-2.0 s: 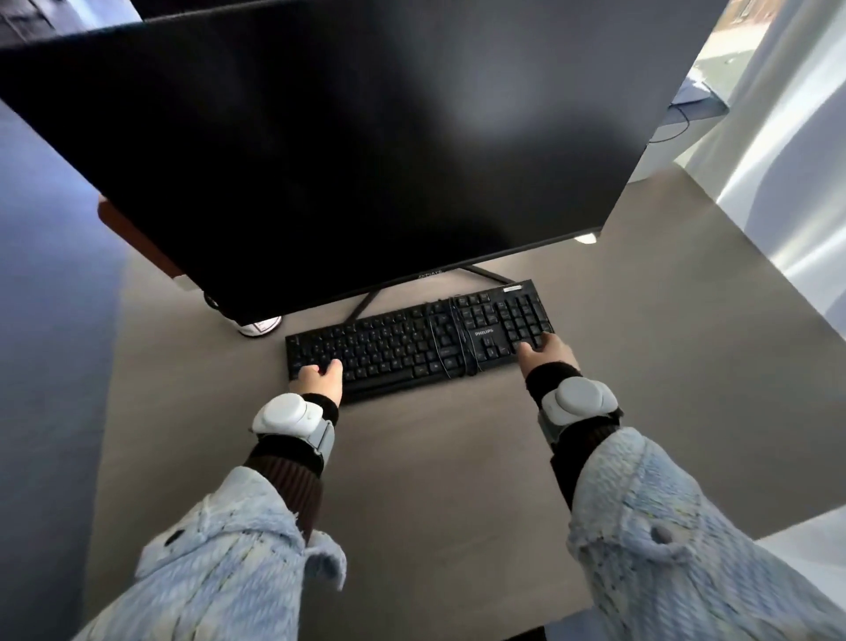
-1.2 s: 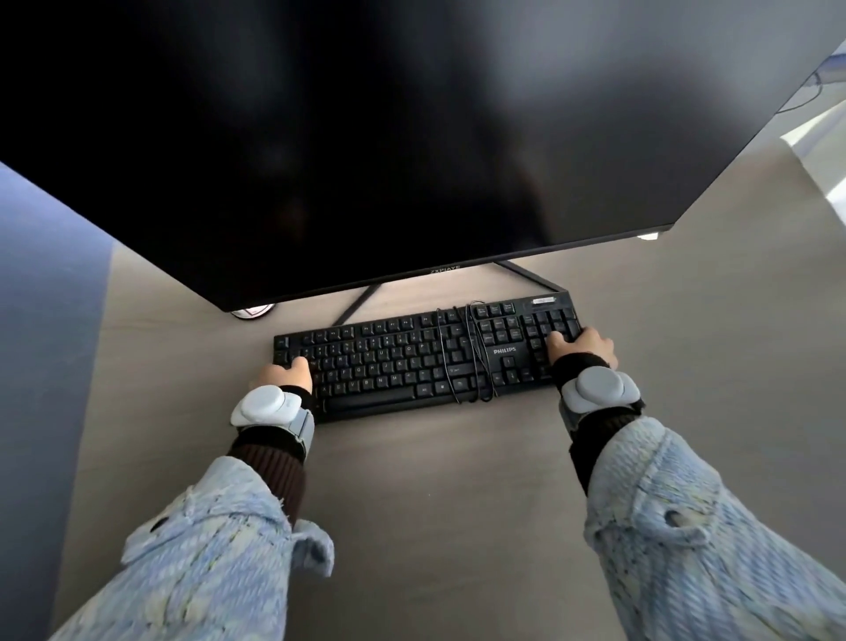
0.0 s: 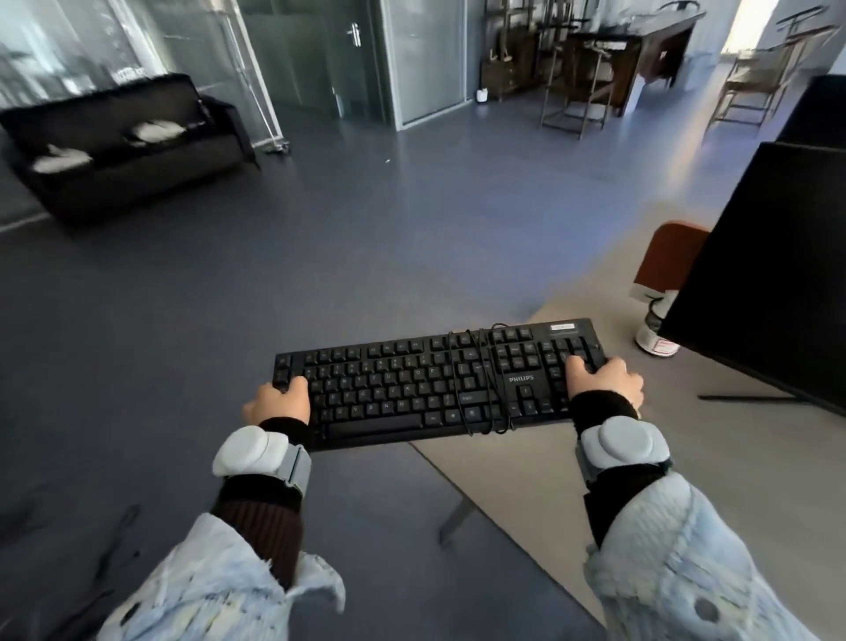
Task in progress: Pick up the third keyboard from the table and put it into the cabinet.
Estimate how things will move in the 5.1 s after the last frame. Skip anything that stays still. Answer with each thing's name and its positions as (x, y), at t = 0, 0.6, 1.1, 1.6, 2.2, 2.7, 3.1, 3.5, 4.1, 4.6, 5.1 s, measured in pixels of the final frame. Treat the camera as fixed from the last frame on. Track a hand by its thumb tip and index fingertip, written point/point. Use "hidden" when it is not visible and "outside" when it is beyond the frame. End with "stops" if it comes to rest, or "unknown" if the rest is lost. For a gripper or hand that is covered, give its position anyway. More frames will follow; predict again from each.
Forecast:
black keyboard with wrapped cable: (440, 382) (246, 333) (144, 311) outside outside outside outside outside outside outside outside
left hand: (292, 382)/(283, 398) (83, 358)/(73, 379) outside outside outside outside outside outside unknown
right hand: (576, 356)/(602, 370) (327, 272)/(354, 279) (195, 233)/(224, 236) (17, 213)/(55, 215) outside outside outside outside outside outside outside

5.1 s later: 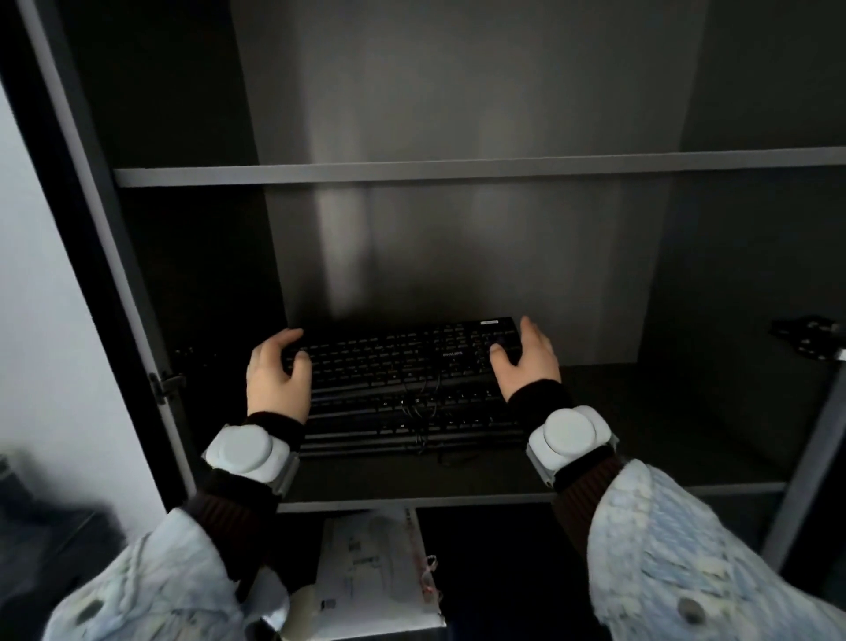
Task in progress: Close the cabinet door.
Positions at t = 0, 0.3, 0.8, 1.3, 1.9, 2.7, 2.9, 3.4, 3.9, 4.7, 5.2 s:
framed glass cabinet door: outside outside outside outside outside outside outside hidden hidden outside (364, 499)
framed glass cabinet door: outside outside outside outside outside outside outside outside outside outside (740, 412)
left hand: (297, 353)/(295, 330) (188, 444)/(208, 410) unknown
right hand: (493, 345)/(527, 316) (524, 406)/(547, 363) outside/(537, 598) outside outside outside outside unknown

